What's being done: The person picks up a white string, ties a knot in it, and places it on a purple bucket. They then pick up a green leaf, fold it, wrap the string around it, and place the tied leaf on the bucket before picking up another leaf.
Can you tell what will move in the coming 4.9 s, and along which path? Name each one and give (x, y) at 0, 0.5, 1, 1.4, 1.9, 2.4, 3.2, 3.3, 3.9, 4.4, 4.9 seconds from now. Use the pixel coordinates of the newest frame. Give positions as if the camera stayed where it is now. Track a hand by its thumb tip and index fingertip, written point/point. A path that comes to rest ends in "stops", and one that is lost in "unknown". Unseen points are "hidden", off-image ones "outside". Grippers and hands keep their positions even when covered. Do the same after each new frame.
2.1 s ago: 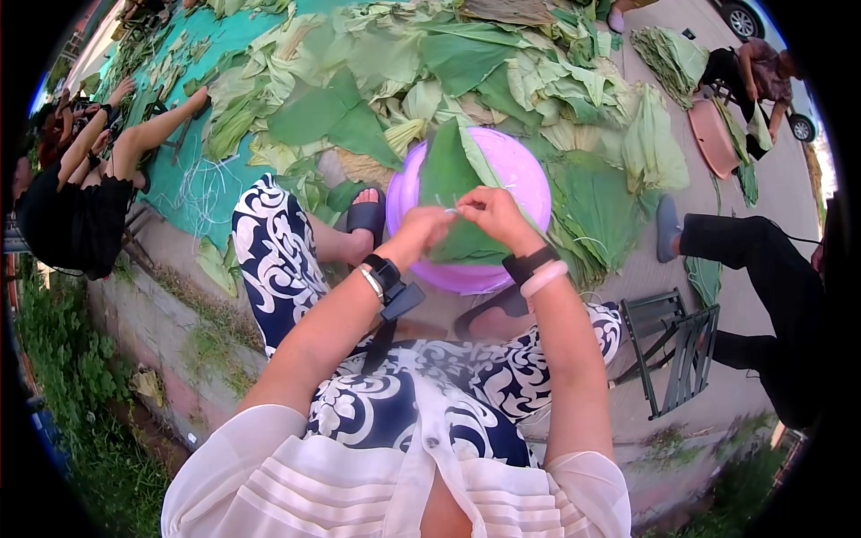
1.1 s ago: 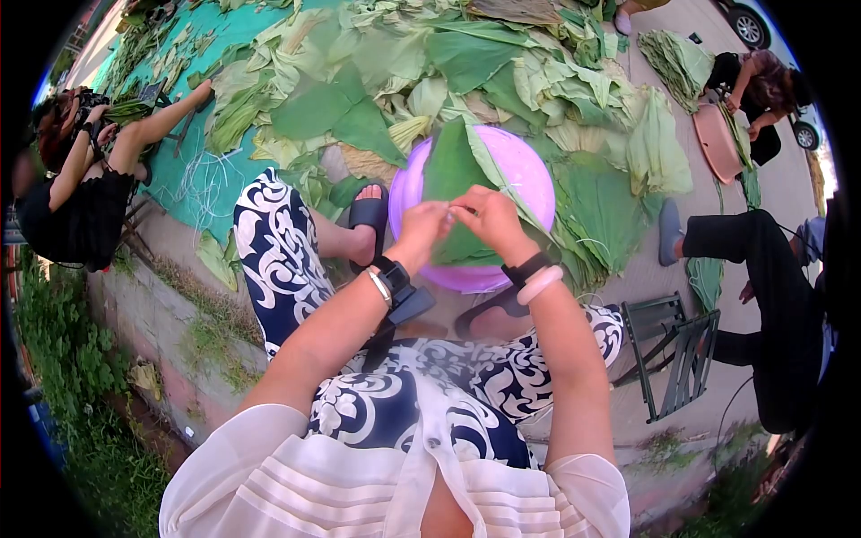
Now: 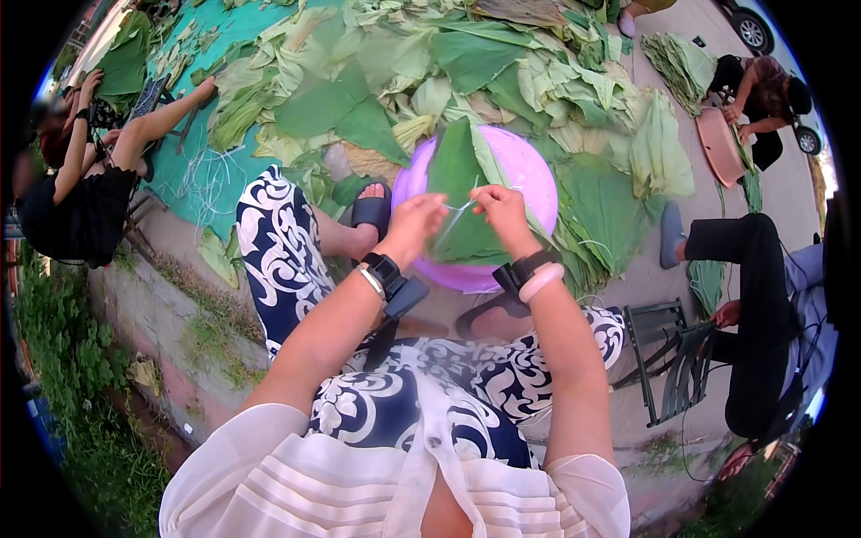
left hand: (439, 200)/(442, 199) (437, 207)/(441, 206) (452, 190)/(453, 189) (454, 206)/(455, 197) (460, 201)/(460, 201) (465, 206)/(469, 207) (465, 209)/(464, 211) (464, 206)/(465, 210) (455, 205)/(457, 202) stops
right hand: (478, 196)/(475, 201) (487, 188)/(482, 191) (457, 202)/(459, 200) (462, 203)/(462, 206) (484, 182)/(471, 197) (466, 186)/(464, 197) (471, 178)/(467, 181) (473, 191)/(472, 189) (469, 213)/(471, 211) stops

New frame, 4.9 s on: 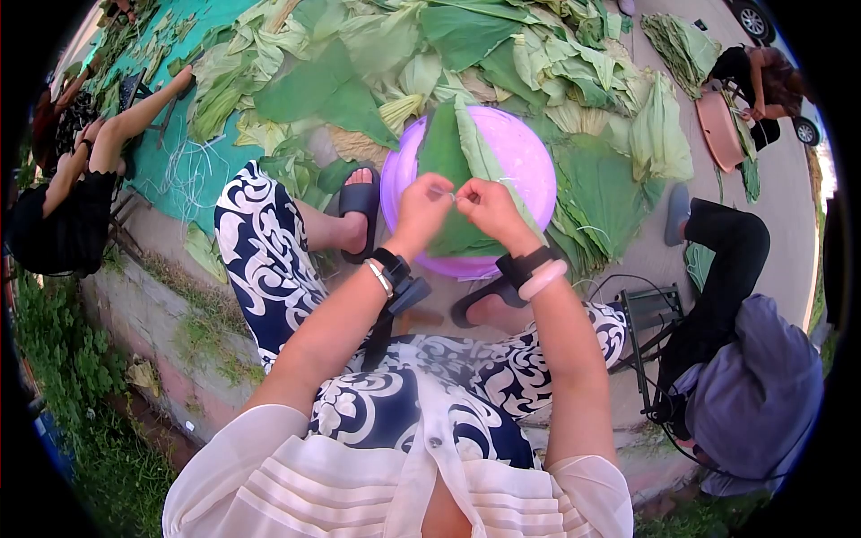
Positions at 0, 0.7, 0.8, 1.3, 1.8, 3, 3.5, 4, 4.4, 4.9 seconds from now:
bundle of folded green leaves: (456, 164) (456, 164) (456, 164) (456, 164) (456, 164) (462, 186) (158, 101) (193, 230) (238, 233) (224, 261)
white string: (453, 195) (455, 195) (455, 196) (454, 199) (458, 202) (463, 212) (123, 162) (200, 235) (250, 244) hidden
left hand: (450, 195)/(448, 189) (447, 199)/(450, 192) (448, 199)/(449, 193) (450, 198)/(445, 195) (444, 210)/(437, 199) (429, 227)/(434, 230) (116, 188)/(130, 167) (214, 260)/(219, 257) (260, 263)/(267, 263) (230, 241)/(236, 243)
right hand: (459, 201)/(461, 200) (461, 200)/(454, 199) (461, 200)/(454, 199) (462, 199)/(461, 201) (470, 197)/(475, 195) (526, 168)/(534, 155) (555, 157)/(555, 152) (524, 183)/(524, 179) (526, 186)/(522, 184) (678, 261)/(671, 249)

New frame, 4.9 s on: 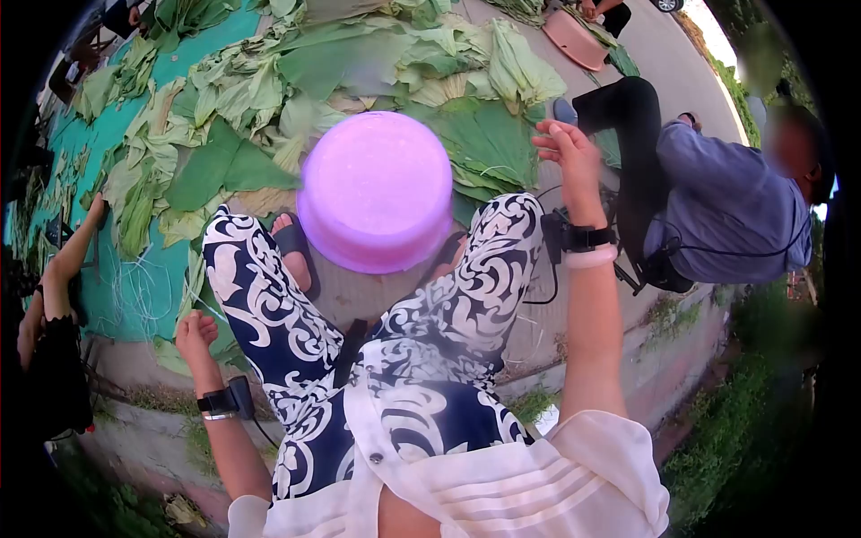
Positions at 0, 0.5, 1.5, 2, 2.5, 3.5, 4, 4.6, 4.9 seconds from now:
white string: hidden (534, 326) (496, 320) (492, 320) (500, 313) hidden hidden hidden hidden
left hand: (193, 311)/(199, 312) (217, 214)/(210, 196) (233, 202)/(216, 191) (249, 194)/(235, 182) (249, 193)/(237, 183) unknown
right hand: (555, 126)/(545, 124) (519, 310)/(513, 311) (487, 334)/(486, 335) (479, 336)/(478, 336) (494, 323)/(491, 323) unknown

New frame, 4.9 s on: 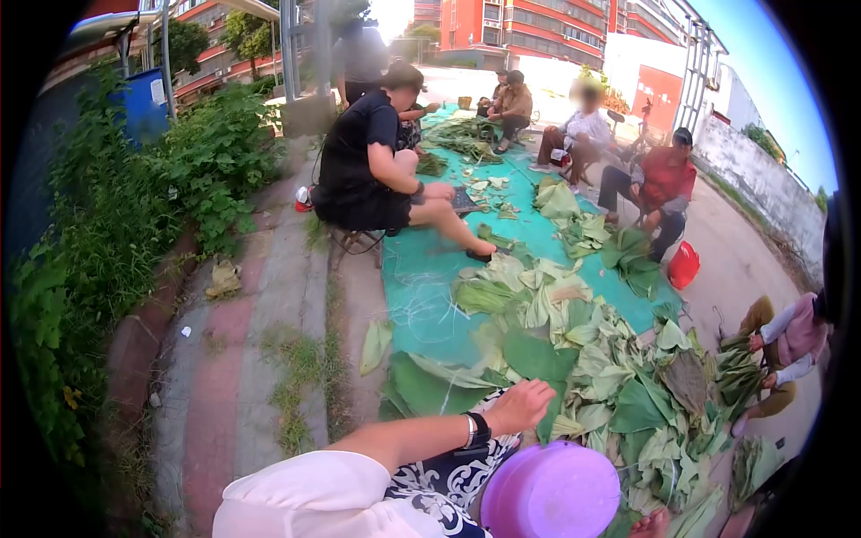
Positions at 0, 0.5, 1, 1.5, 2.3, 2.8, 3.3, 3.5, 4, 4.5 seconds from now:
white string: hidden (648, 490) (608, 502) (641, 498) (578, 499) (584, 510) (594, 511) (599, 530) (587, 503) (569, 503)
left hand: (544, 405)/(549, 397) (544, 402)/(550, 395) (557, 500)/(573, 490) (550, 521)/(553, 521) (564, 501)/(571, 493) (536, 507)/(529, 513) (537, 502)/(530, 511) (545, 505)/(538, 513) (519, 502)/(509, 510) (501, 528)/(493, 528)
right hand: (661, 518)/(665, 508) (645, 518)/(645, 514) (612, 532)/(612, 526) outside (590, 523)/(587, 518) (643, 518)/(639, 514) (683, 518)/(677, 513) unknown

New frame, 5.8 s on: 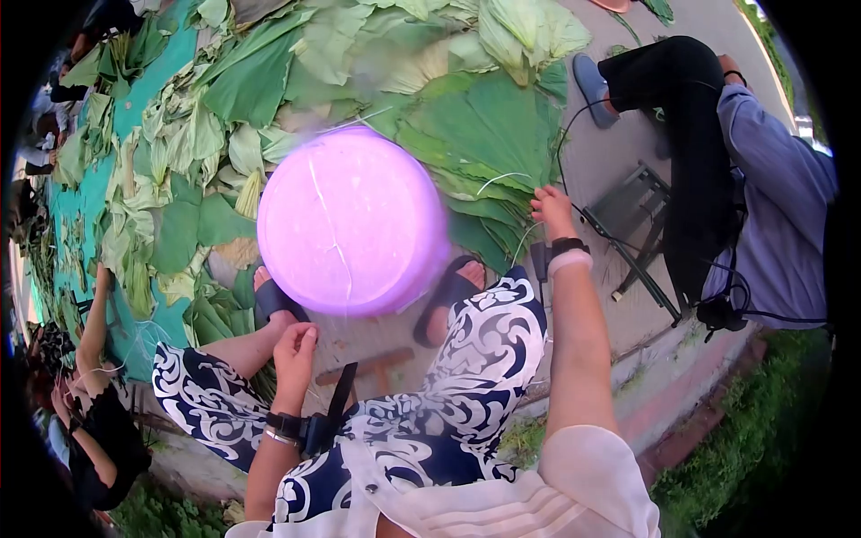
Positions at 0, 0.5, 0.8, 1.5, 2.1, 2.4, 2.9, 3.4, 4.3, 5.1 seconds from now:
large folded green leaf: (495, 124) (500, 126) (487, 119) (493, 61) (497, 129) (494, 129) (496, 123) (460, 104) (292, 146) (322, 227)
left hand: (311, 331)/(315, 328) (136, 350)/(134, 338) (157, 345)/(154, 337) (155, 342)/(153, 337) (152, 339)/(151, 333) (152, 339)/(150, 334) (149, 344)/(147, 335) (145, 356)/(141, 346) (139, 380)/(137, 375) (140, 388)/(138, 385)
right hand: (537, 189)/(541, 187) (539, 192)/(545, 190) (532, 186)/(541, 185) (573, 129)/(575, 131) (544, 190)/(551, 195) (540, 190)/(544, 196) (541, 174)/(542, 176) (555, 121)/(552, 121) (389, 320)/(393, 289) (356, 344)/(357, 336)

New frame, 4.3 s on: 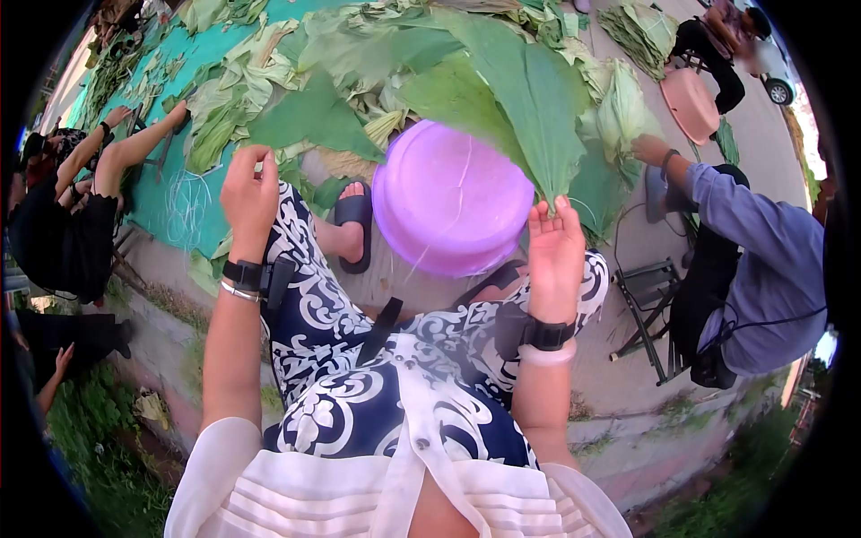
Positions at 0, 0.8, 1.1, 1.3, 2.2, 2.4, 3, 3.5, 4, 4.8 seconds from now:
large folded green leaf: (509, 101) (455, 173) stops
left hand: (269, 154)/(267, 150) (253, 165)/(251, 162) (241, 167)/(238, 164) (239, 167)/(233, 165) (242, 165)/(230, 157) (244, 164)/(233, 154) (251, 161)/(240, 149) (254, 163)/(244, 150) (256, 160)/(250, 146) (268, 148)/(264, 135)
right hand: (562, 203)/(560, 196) (445, 264)/(443, 262) (441, 268)/(447, 263) (446, 261)/(451, 256) (481, 247)/(479, 221) (552, 218)/(540, 200) (635, 228)/(615, 215) (631, 221)/(611, 213) (629, 224)/(609, 217) (639, 230)/(621, 222)

